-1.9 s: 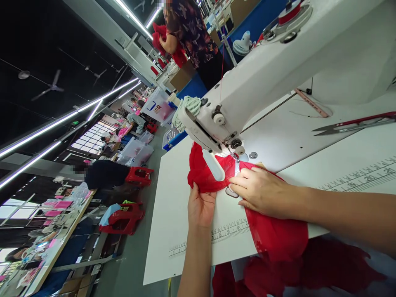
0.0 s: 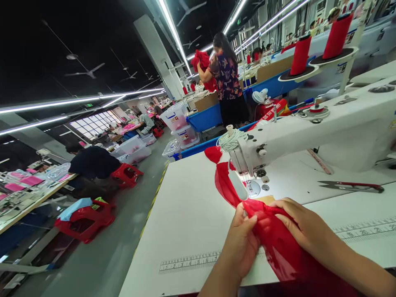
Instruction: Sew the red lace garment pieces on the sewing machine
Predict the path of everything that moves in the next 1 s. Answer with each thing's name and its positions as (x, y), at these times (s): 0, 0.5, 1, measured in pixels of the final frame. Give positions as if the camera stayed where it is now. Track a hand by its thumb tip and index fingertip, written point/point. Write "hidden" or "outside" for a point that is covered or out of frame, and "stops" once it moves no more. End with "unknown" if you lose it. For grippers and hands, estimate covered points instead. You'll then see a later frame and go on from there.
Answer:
red sheer lace garment piece: (275, 239) (274, 230) (272, 227)
left hand: (259, 211)/(253, 203) (247, 197)/(241, 196) (248, 197)/(244, 194)
right hand: (278, 213)/(267, 212) (275, 193)/(265, 190) (276, 195)/(267, 190)

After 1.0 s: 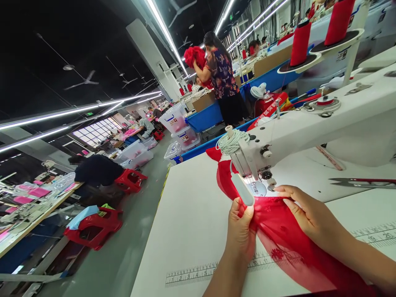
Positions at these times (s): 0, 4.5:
red sheer lace garment piece: (285, 235) (299, 213)
red and black thread snips: (364, 183) (279, 217)
left hand: (256, 203)/(250, 199) (267, 198)/(275, 209)
right hand: (285, 199)/(274, 192) (275, 215)/(264, 202)

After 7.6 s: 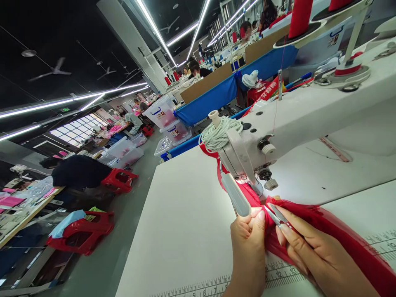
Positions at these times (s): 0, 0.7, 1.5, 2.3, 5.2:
red sheer lace garment piece: (309, 223) (308, 222) (309, 216) (304, 218) (277, 227)
red and black thread snips: (282, 219) (283, 218) (281, 213) hidden (298, 211)
left hand: (268, 209)/(276, 224) (264, 208)/(275, 215) (267, 210)/(271, 218) (265, 206)/(276, 225) (262, 209)/(263, 221)
right hand: (281, 223)/(268, 208) (284, 225)/(271, 209) (270, 207)/(274, 218) unknown

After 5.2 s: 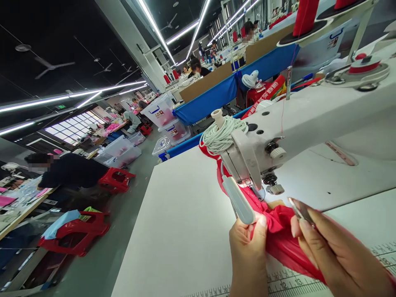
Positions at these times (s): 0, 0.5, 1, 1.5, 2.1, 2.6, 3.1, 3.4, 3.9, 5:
red sheer lace garment piece: (283, 235) (346, 256) (361, 285) (332, 282) (312, 276) (310, 280) (289, 254) (287, 257) (284, 256) (283, 262)
red and black thread snips: (304, 217) (338, 194) (368, 197) stops
thin pointed sewing awl: hidden hidden hidden hidden (338, 225) (345, 196) (297, 247) hidden hidden hidden
left hand: (268, 215)/(268, 227) (289, 225)/(280, 223) (295, 228)/(280, 226) (272, 221)/(256, 217) (287, 234)/(292, 246) (278, 231)/(271, 238) (286, 237)/(273, 245) (278, 232)/(253, 242) (279, 234)/(250, 240) (280, 234)/(250, 242)
right hand: (303, 226)/(289, 203) (349, 199)/(325, 183) unknown

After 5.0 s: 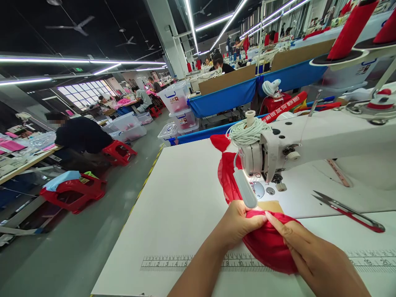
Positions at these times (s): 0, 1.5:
left hand: (273, 219)/(247, 221) (277, 220)/(254, 227)
right hand: (293, 241)/(268, 220) (281, 231)/(270, 216)

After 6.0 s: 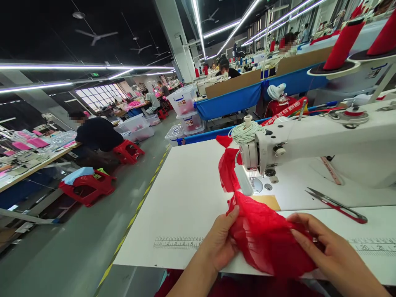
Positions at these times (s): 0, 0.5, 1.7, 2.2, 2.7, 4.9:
thin pointed sewing awl: hidden (286, 220) (293, 216) (288, 217) (284, 218) (284, 211)
left hand: (245, 208)/(246, 221) (274, 215)/(267, 228) (271, 213)/(265, 226) (269, 213)/(264, 226) (270, 213)/(262, 228) (266, 209)/(265, 217)
right hand: (291, 228)/(284, 225) (276, 222)/(275, 225) (282, 212)/(277, 211) (280, 215)/(275, 215) (274, 213)/(273, 219) (273, 211)/(268, 211)

